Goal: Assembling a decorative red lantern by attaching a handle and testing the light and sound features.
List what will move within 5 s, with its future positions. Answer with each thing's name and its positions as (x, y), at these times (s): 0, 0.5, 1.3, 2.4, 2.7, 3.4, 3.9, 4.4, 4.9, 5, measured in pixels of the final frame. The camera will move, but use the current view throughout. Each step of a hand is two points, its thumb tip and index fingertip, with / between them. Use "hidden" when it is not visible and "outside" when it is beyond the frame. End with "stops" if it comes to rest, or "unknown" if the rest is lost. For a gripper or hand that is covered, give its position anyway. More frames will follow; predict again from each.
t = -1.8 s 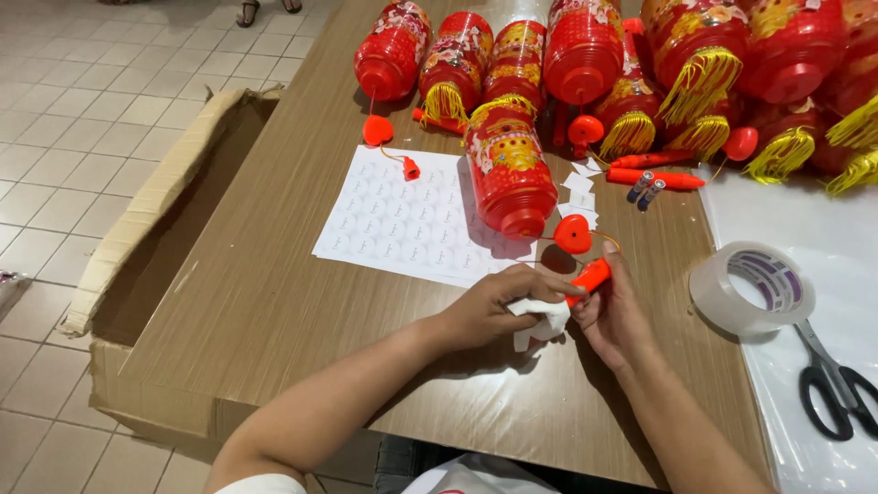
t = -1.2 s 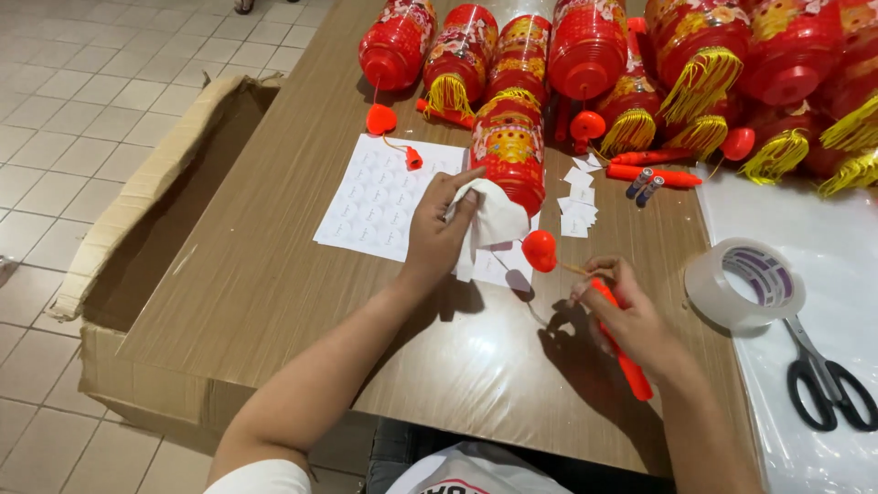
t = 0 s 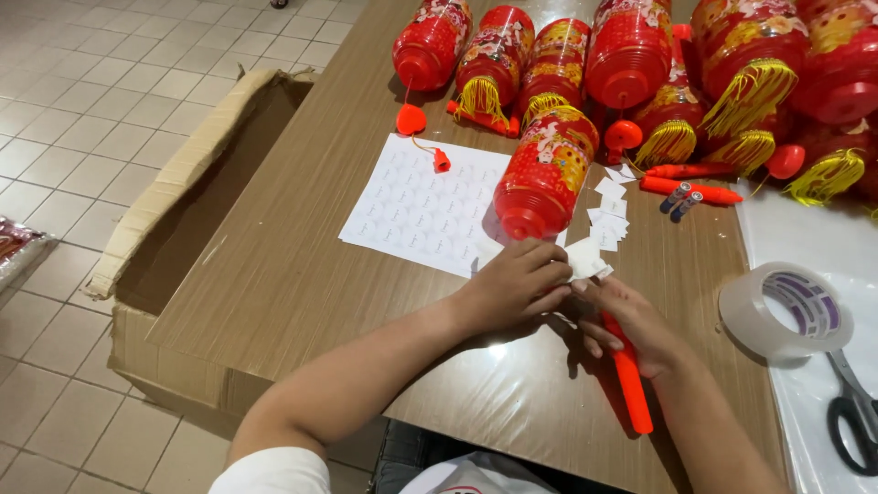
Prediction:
red lantern with yellow tassel: (547, 173) (555, 177) (547, 192) (553, 190) (571, 187) (568, 187) (564, 184) (563, 178) (571, 174) (567, 171)
red plastic lantern handle: (626, 369) (624, 364) (627, 362) (637, 367) (636, 365) (625, 364) (634, 369) (643, 370) (654, 394) (642, 389)
white tissue: (582, 261) (597, 259) (605, 260) (589, 252) (599, 257) (601, 244) (590, 247) (587, 227) (574, 233) (558, 282)
left hand: (569, 289)/(575, 275) (572, 293)/(581, 263) (577, 290)/(582, 276) (572, 293)/(569, 258) (580, 298)/(582, 277) (573, 285)/(585, 265) (562, 265)/(569, 253) (551, 253)/(561, 239) (552, 260)/(553, 248) (566, 268)/(562, 258)
right hand: (579, 291)/(563, 280) (582, 284)/(570, 276) (575, 279)/(563, 270) (593, 279)/(564, 283) (595, 273)/(571, 296) (579, 288)/(585, 253) (567, 287)/(576, 249) (580, 282)/(591, 261) (601, 260)/(597, 241) (593, 271)/(587, 258)

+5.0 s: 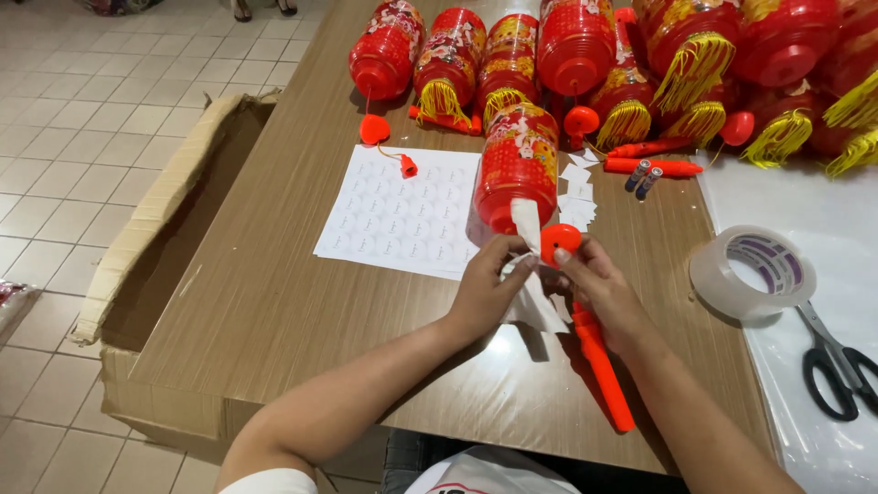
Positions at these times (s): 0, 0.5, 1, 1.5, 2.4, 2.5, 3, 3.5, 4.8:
red lantern with yellow tassel: (517, 166) (518, 173) (518, 173) (518, 173) (506, 217) (513, 213) (480, 237) (499, 255) (516, 259)
red plastic lantern handle: (601, 368) (594, 365) (592, 368) (602, 385) (663, 428) stops
white tissue: (530, 274) (542, 303) (520, 310) (473, 228) (534, 220) (544, 215) (527, 273) (529, 284) (528, 300)
left hand: (535, 259)/(531, 250) (554, 281)/(550, 275) (534, 279)/(543, 278) (465, 211)/(472, 197) (509, 257)/(530, 229) (512, 262)/(542, 234) (547, 281)/(561, 241) (553, 267)/(563, 234) (550, 273)/(558, 237)
right hand: (560, 260)/(555, 247) (557, 257)/(556, 244) (536, 273)/(538, 252) (546, 292)/(548, 271) (549, 301)/(581, 223) (532, 301)/(576, 211) (531, 307)/(555, 230) (558, 318)/(564, 237) (554, 325)/(578, 234)

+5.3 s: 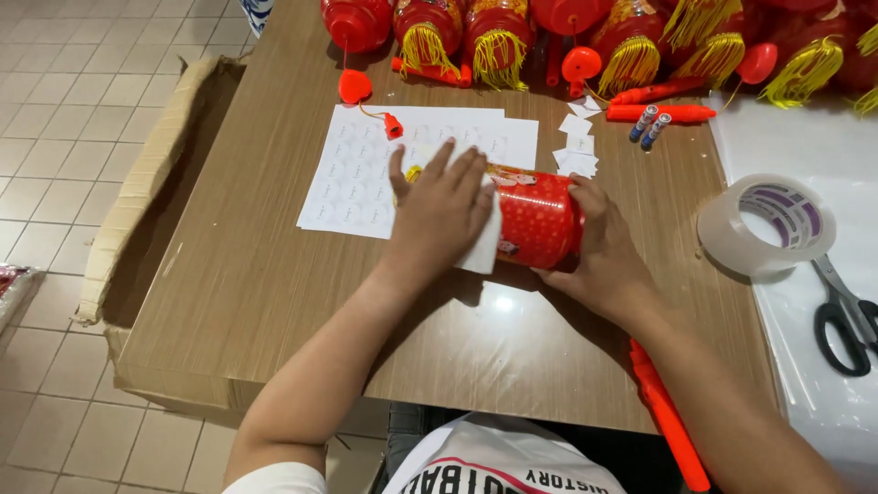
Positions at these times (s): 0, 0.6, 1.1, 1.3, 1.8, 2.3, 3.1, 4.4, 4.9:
red lantern with yellow tassel: (497, 215) (507, 215) (488, 222) (500, 217) (485, 220) (498, 211) (487, 228) (479, 223) (485, 216)
white tissue: (481, 226) (458, 216) (498, 242) (461, 220) (519, 254) (489, 225) (537, 260) (530, 256) (517, 248)
left hand: (490, 187)/(484, 160) (460, 169)/(456, 155) (505, 196)/(500, 171) (461, 171)/(455, 158) (536, 224)/(538, 190) (498, 188)/(500, 157) (557, 243)/(565, 208) (552, 234)/(559, 198) (537, 213)/(539, 185)
right hand: (535, 266)/(565, 187) (543, 273)/(588, 178) (535, 292)/(565, 196) (541, 288)/(574, 191) (523, 298)/(560, 193) (532, 277)/(568, 197) (537, 302)/(569, 198) (526, 295)/(558, 194) (526, 281)/(553, 197)

